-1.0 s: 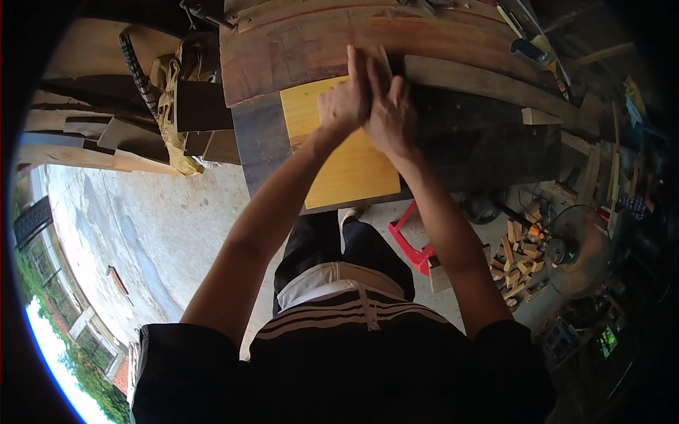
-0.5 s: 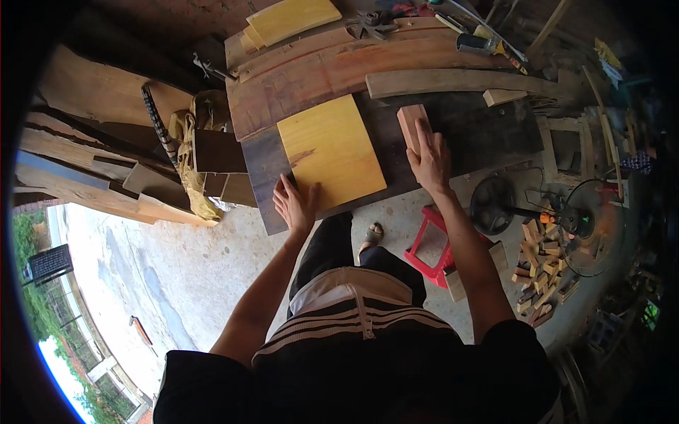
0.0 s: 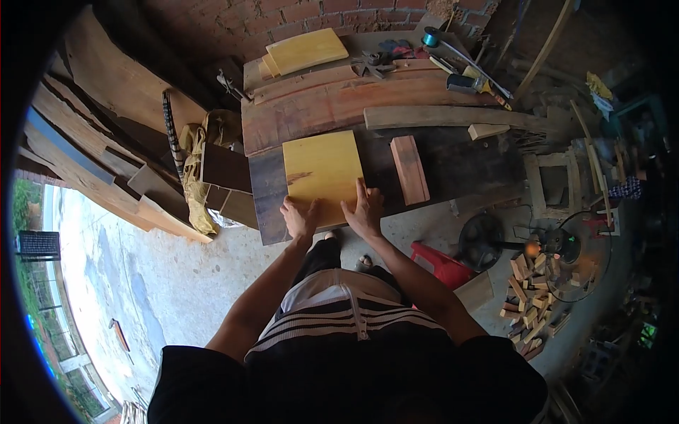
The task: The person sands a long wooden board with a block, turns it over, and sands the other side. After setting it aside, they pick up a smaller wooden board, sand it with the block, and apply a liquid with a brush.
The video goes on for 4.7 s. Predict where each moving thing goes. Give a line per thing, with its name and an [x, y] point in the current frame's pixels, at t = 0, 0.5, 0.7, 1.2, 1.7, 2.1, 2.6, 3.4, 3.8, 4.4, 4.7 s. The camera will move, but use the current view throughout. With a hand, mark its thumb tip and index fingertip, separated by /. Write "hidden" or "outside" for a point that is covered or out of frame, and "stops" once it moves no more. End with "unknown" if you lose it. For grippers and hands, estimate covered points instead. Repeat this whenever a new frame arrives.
yellow wooden board with a dark knot: [324, 178] [337, 176] [336, 184] [324, 186] [319, 148] [310, 122] [301, 113] [303, 113] [310, 113] stops
yellow-handled paintbrush: [484, 86] [484, 86] [484, 86] [484, 86] [484, 86] [484, 86] [484, 86] [484, 86] [484, 86] [483, 90] [495, 72]
left hand: [316, 202]/[290, 195] [323, 188]/[331, 185] [313, 189]/[329, 187] [297, 197]/[308, 195] [293, 159]/[299, 171] [341, 136]/[320, 118] [318, 112]/[309, 96] [310, 108]/[308, 91] [317, 153]/[313, 129] [316, 182]/[303, 160] [287, 167]/[282, 171]
right hand: [345, 201]/[362, 177] [334, 221]/[336, 196] [327, 208]/[327, 183] [340, 169]/[347, 159] [333, 141]/[343, 118] [337, 116]/[339, 109] [325, 103]/[325, 98] [321, 140]/[318, 122] [372, 139]/[370, 132] [496, 100]/[500, 96] [496, 89]/[501, 84]

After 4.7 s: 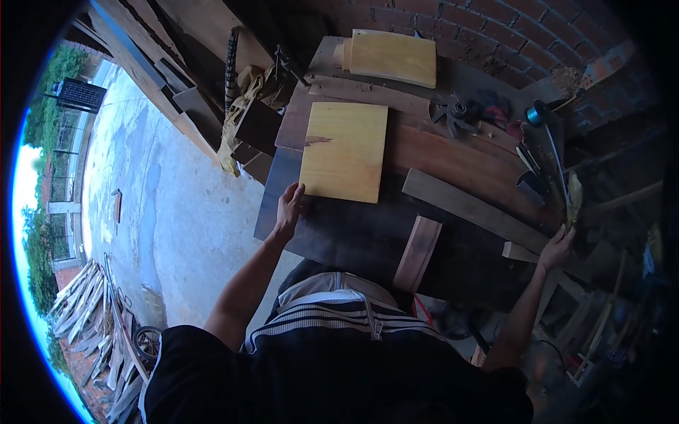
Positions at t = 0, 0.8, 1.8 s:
yellow wooden board with a dark knot: [345, 151] [324, 156] [318, 152]
yellow-handled paintbrush: [573, 207] [346, 182] [335, 187]
left hand: [303, 185]/[301, 181] [308, 192]/[312, 193] [300, 194]/[311, 192]
right hand: [561, 225]/[569, 222] [345, 201]/[351, 186] [324, 182]/[328, 173]

